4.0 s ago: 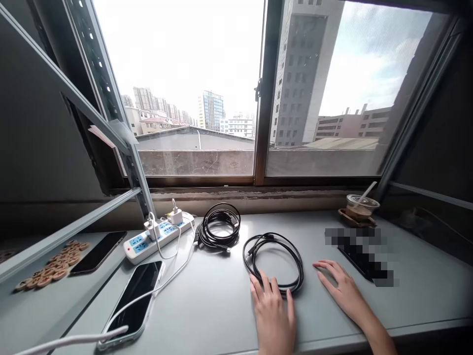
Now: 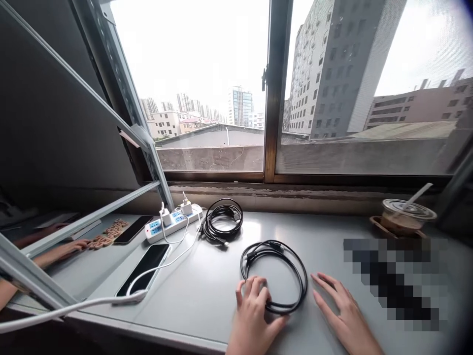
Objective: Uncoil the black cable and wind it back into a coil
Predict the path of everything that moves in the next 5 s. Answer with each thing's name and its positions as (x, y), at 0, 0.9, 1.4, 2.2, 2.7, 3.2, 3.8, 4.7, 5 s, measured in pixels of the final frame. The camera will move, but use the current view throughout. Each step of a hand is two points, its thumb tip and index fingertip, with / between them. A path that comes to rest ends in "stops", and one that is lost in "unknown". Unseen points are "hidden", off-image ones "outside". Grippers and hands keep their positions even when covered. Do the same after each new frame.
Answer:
short black HDMI cable: (274, 277) (275, 257) (282, 207) (244, 193) (245, 178) (256, 190) (258, 176) (270, 195) (265, 188)
right hand: (315, 293)/(310, 277) (306, 231)/(292, 212) (378, 159)/(345, 147) (270, 186)/(252, 188) (341, 147)/(332, 178) (363, 151)/(347, 160) (333, 154)/(314, 140) (291, 170)/(284, 161) (282, 164)/(272, 171)

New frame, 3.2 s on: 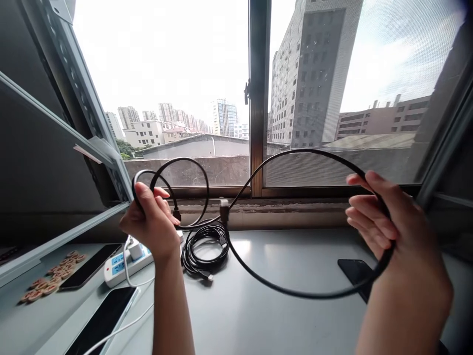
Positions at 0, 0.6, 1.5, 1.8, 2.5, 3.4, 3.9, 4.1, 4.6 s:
short black HDMI cable: (244, 219) (246, 202) (262, 223) (256, 214) (277, 236) (255, 193) (281, 196) (282, 200) (283, 210)
left hand: (142, 183)/(166, 209) (158, 180)/(186, 209) (198, 184)/(217, 212) (254, 211)/(250, 237) (254, 206)/(250, 190) (234, 190)/(220, 219) (270, 206)/(271, 220) (271, 207)/(270, 224) (290, 236)/(293, 285)
right hand: (366, 174)/(347, 183) (337, 180)/(308, 160) (284, 194)/(275, 181) (275, 190)/(261, 194) (284, 200)/(270, 185) (280, 190)/(279, 179) (303, 184)/(296, 179) (302, 185)/(297, 180) (299, 198)/(293, 187)

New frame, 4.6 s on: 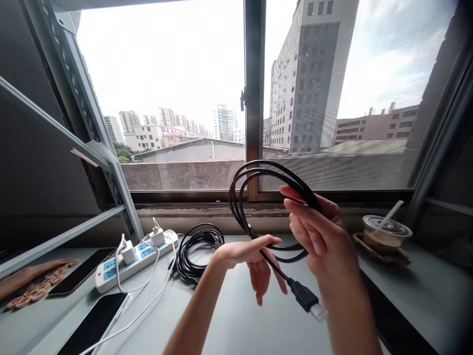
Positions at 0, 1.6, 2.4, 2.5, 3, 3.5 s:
short black HDMI cable: (273, 215) (257, 208) (267, 223) (266, 223) (267, 229) (279, 224)
left hand: (282, 241)/(283, 291) (236, 183)/(243, 190) (244, 192)/(233, 217) (242, 191)/(231, 218) (249, 193)/(243, 216) (269, 214)/(260, 223)
right hand: (286, 203)/(280, 193) (274, 186)/(265, 177) (276, 198)/(263, 188) (279, 194)/(261, 189) (266, 205)/(265, 194) (282, 189)/(283, 185)

